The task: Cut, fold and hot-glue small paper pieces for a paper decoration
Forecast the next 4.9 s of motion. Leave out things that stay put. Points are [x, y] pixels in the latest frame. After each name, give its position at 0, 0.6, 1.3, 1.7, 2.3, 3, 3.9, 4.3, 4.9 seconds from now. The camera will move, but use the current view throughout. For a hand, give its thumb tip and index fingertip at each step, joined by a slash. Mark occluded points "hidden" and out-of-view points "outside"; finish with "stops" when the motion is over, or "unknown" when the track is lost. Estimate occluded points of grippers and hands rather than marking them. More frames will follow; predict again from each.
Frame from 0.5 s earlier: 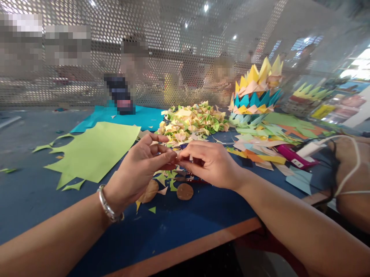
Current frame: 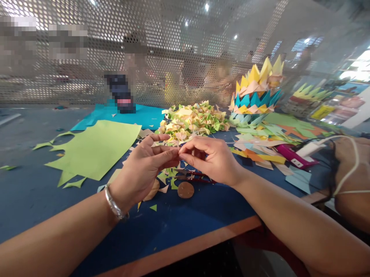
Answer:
left hand: [180, 148]/[169, 137] [183, 149]/[169, 138] [182, 149]/[169, 139] [184, 151]/[172, 139] [186, 152]/[172, 138] [186, 156]/[173, 139] stops

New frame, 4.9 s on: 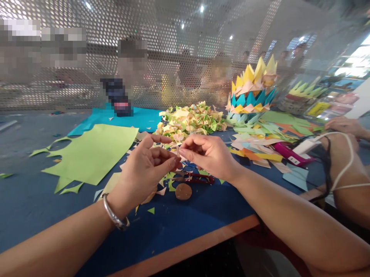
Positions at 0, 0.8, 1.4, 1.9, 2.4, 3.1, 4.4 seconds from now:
small thin pale paper strip: [177, 153] [176, 153] [175, 155] [177, 154] [176, 152] [162, 145] [156, 142]
left hand: [183, 158]/[170, 144] [181, 157]/[169, 144] [181, 160]/[171, 146] [183, 162]/[174, 147] [184, 159]/[173, 145] [170, 147]/[164, 140] [166, 145]/[157, 147]
right hand: [178, 153]/[184, 158] [178, 153]/[183, 158] [176, 154]/[181, 158] [178, 152]/[184, 158] [177, 156]/[186, 159] [191, 165]/[194, 167] [190, 153]/[193, 155]

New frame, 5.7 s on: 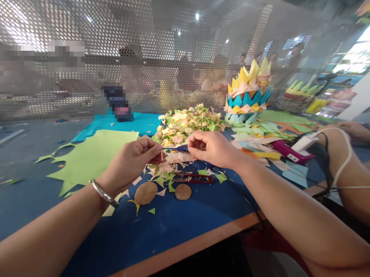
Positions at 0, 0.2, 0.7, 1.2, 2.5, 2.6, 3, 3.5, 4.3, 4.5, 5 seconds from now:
thin blue stick with a pale end: [176, 148] [174, 143] [180, 140] [183, 142] [183, 144] [183, 144] [183, 144] [184, 145] [185, 145] stops
small thin pale paper strip: [162, 148] [160, 145] [166, 145] [169, 148] [169, 150] [169, 150] [169, 151] [170, 153] stops
left hand: [168, 146]/[161, 155] [164, 141]/[159, 151] [169, 141]/[166, 152] [172, 147]/[170, 159] [169, 148]/[169, 160] [169, 149]/[169, 161] [171, 150]/[171, 160] [173, 154]/[171, 159] [172, 154]/[170, 157] [171, 151]/[170, 157] [173, 155]/[170, 158]
right hand: [189, 151]/[193, 153] [188, 144]/[192, 144] [185, 134]/[188, 147] [186, 135]/[189, 147] [184, 136]/[189, 148] [184, 137]/[189, 149] [184, 138]/[189, 149] [184, 142]/[190, 149] stops

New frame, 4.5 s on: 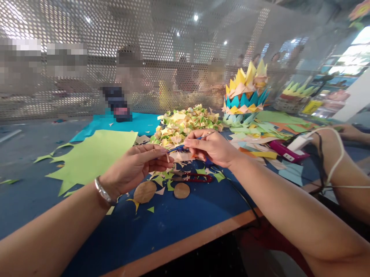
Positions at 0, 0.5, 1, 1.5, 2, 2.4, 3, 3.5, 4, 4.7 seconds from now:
small thin pale paper strip: [168, 152] [170, 153] [169, 152] [170, 155] [170, 155] [170, 155] [170, 155] [170, 153] [163, 147] [163, 146]
left hand: [170, 151]/[169, 156] [172, 154]/[168, 157] [173, 153]/[168, 154] [172, 156]/[167, 155] [173, 155]/[164, 153] [171, 156]/[159, 153] [173, 157]/[163, 155] [173, 154]/[167, 154] [166, 148]/[160, 149] [165, 146]/[159, 148]
right hand: [182, 142]/[189, 149] [183, 143]/[189, 149] [183, 144]/[189, 149] [182, 144]/[188, 150] [183, 147]/[187, 149] [183, 147]/[186, 149] [182, 147]/[185, 149] [182, 146]/[185, 149] [186, 135]/[194, 141] [187, 135]/[196, 141]

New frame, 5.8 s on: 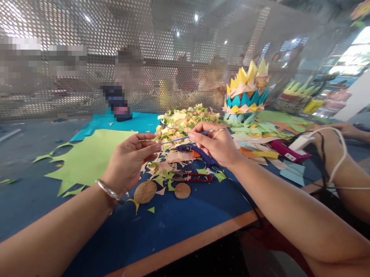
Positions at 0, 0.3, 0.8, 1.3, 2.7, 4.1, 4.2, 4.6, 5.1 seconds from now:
thin blue stick with a pale end: [184, 138] [187, 149] [193, 180] [193, 180] [193, 180] [193, 180] [193, 180] [182, 174] [176, 170]
small thin pale paper strip: [153, 141] [151, 140] [160, 146] [173, 154] [174, 155] [168, 150] [157, 144] [157, 151] [161, 156]
left hand: [164, 144]/[155, 139] [164, 145]/[155, 138] [171, 151]/[162, 142] [179, 160]/[173, 147] [180, 160]/[172, 149] [176, 152]/[164, 147] [169, 149]/[160, 144] [164, 156]/[156, 151] [165, 158]/[162, 157]
right hand: [187, 134]/[195, 140] [183, 152]/[187, 155] [183, 157]/[181, 158] [179, 157]/[177, 159] [180, 158]/[179, 160] [178, 155]/[180, 158] [177, 157]/[180, 160] [179, 175]/[185, 175] [183, 173]/[190, 174]

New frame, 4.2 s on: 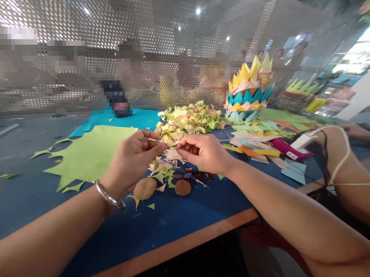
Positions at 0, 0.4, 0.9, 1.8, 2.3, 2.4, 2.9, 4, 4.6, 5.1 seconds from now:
thin blue stick with a pale end: [193, 178] [183, 171] [176, 167] [179, 156] [183, 156] [183, 156] [180, 159] stops
small thin pale paper strip: [157, 141] [157, 148] [161, 153] hidden hidden hidden hidden hidden hidden hidden
left hand: [170, 145]/[160, 140] [164, 153]/[156, 148] [165, 155]/[162, 154] [164, 159]/[169, 149] [175, 163]/[182, 154] [174, 161]/[182, 154] [166, 154]/[169, 145] [159, 161]/[159, 158] [161, 160]/[161, 162] [150, 152]/[149, 153]
right hand: [178, 154]/[180, 157] [179, 172]/[185, 172] [183, 170]/[190, 171] [189, 161]/[192, 162] [191, 159]/[192, 161] [191, 160]/[192, 161] [190, 162]/[193, 164] [191, 165]/[198, 166] stops

